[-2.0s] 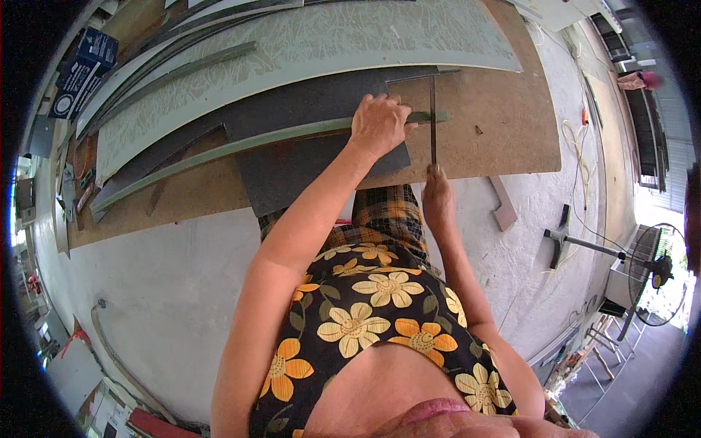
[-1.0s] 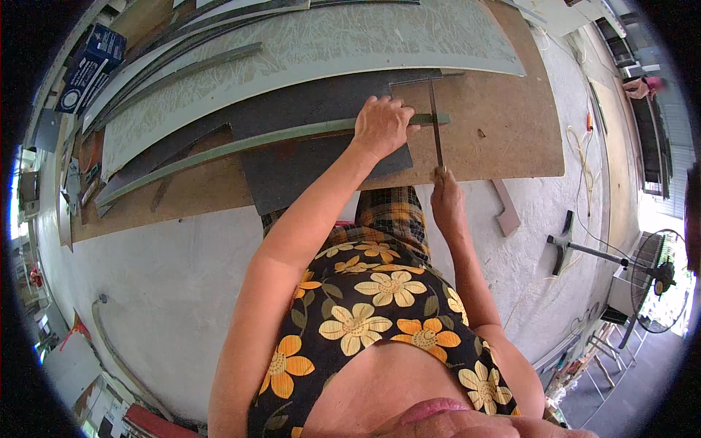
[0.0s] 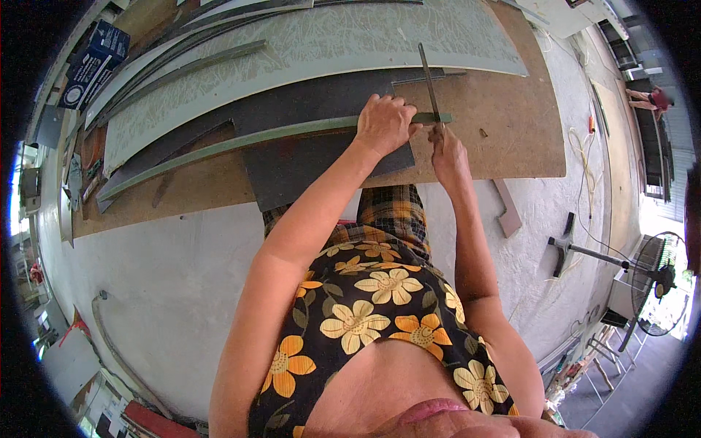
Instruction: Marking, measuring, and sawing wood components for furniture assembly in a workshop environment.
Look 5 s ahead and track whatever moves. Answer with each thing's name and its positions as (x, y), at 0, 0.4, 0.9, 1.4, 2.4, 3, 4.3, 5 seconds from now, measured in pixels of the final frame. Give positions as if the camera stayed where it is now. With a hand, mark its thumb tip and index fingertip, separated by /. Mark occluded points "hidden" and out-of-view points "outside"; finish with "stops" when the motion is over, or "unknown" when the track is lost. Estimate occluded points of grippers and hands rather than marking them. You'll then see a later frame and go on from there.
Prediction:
hand saw: (434, 103) (436, 147) (437, 120) (435, 103) (438, 114) (437, 127) (438, 140) (438, 147)
right hand: (436, 140)/(436, 135) (430, 183)/(429, 180) (438, 157)/(435, 152) (436, 141)/(435, 140) (438, 152)/(436, 152) (436, 164)/(433, 164) (437, 183)/(434, 178) (436, 183)/(432, 182)

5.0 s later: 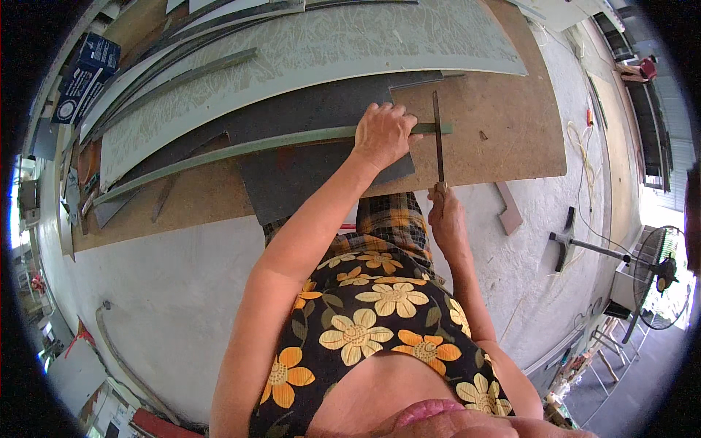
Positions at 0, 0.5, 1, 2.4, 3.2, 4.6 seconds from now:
hand saw: (439, 153) (440, 150) (442, 140) (434, 160) (431, 112) (439, 153)
right hand: (438, 190)/(434, 188) (437, 182)/(434, 186) (437, 177)/(434, 174) (431, 200)/(432, 191) (428, 147)/(430, 148) (440, 191)/(439, 191)

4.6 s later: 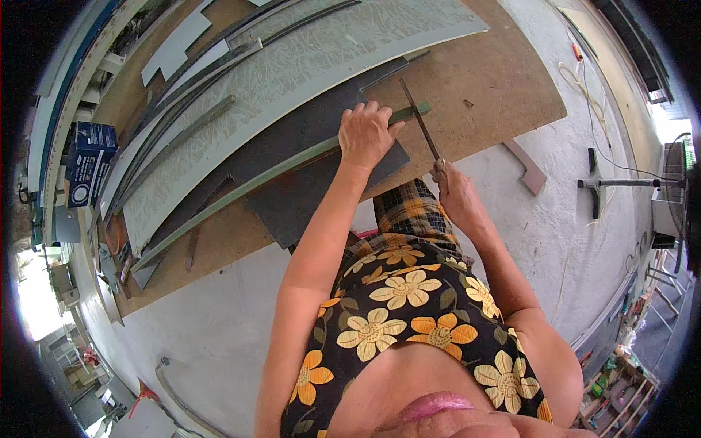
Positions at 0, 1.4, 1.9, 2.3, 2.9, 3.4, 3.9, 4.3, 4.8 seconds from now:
hand saw: (426, 135) (417, 94) (433, 118) (436, 117) (435, 113) (437, 112) stops
long green-edged wooden strip: (279, 168) (282, 173) (260, 184) (253, 185) (248, 182) stops
left hand: (402, 126)/(383, 117) (407, 121)/(394, 114) (413, 118)/(400, 112) (413, 115)/(398, 108) (417, 110)/(402, 105) stops
right hand: (439, 171)/(439, 171) (429, 131)/(430, 132) (444, 155)/(443, 163) (446, 147)/(445, 159) (445, 138)/(444, 153) (448, 137)/(446, 147) (452, 140)/(452, 148) (451, 140)/(446, 143) (453, 140)/(449, 141)

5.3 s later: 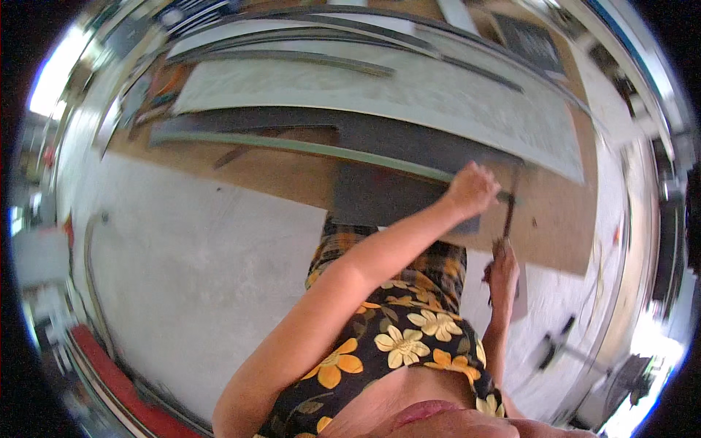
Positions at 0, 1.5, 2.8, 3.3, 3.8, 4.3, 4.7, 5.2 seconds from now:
hand saw: (508, 219) (501, 224) (507, 223) (505, 221) (506, 206) (511, 185) (500, 225) (497, 233)
long green-edged wooden strip: (342, 155) (374, 161) stops
right hand: (500, 250)/(496, 245) (491, 257)/(489, 255) (495, 257)/(493, 259) (497, 253)/(495, 257) (498, 239)/(496, 241) (502, 218)/(503, 218) (490, 259)/(492, 255) (485, 265)/(485, 265)

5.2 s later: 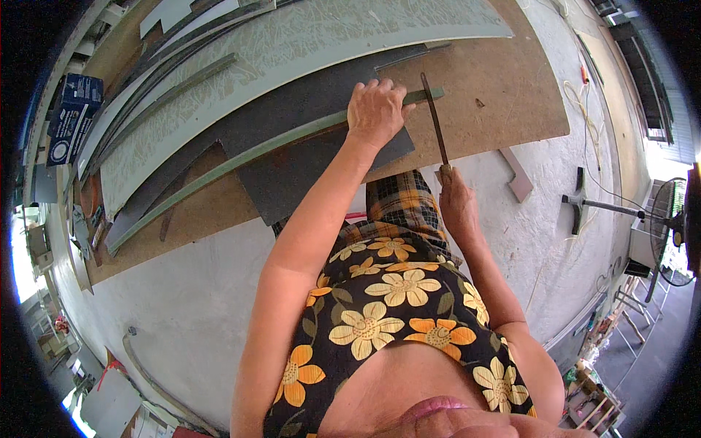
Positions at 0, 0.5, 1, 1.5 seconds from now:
hand saw: (439, 136) (435, 114) (423, 81) (421, 74)
right hand: (444, 176)/(444, 175) (438, 151)/(439, 148) (432, 124)/(435, 121) (429, 115)/(432, 112)

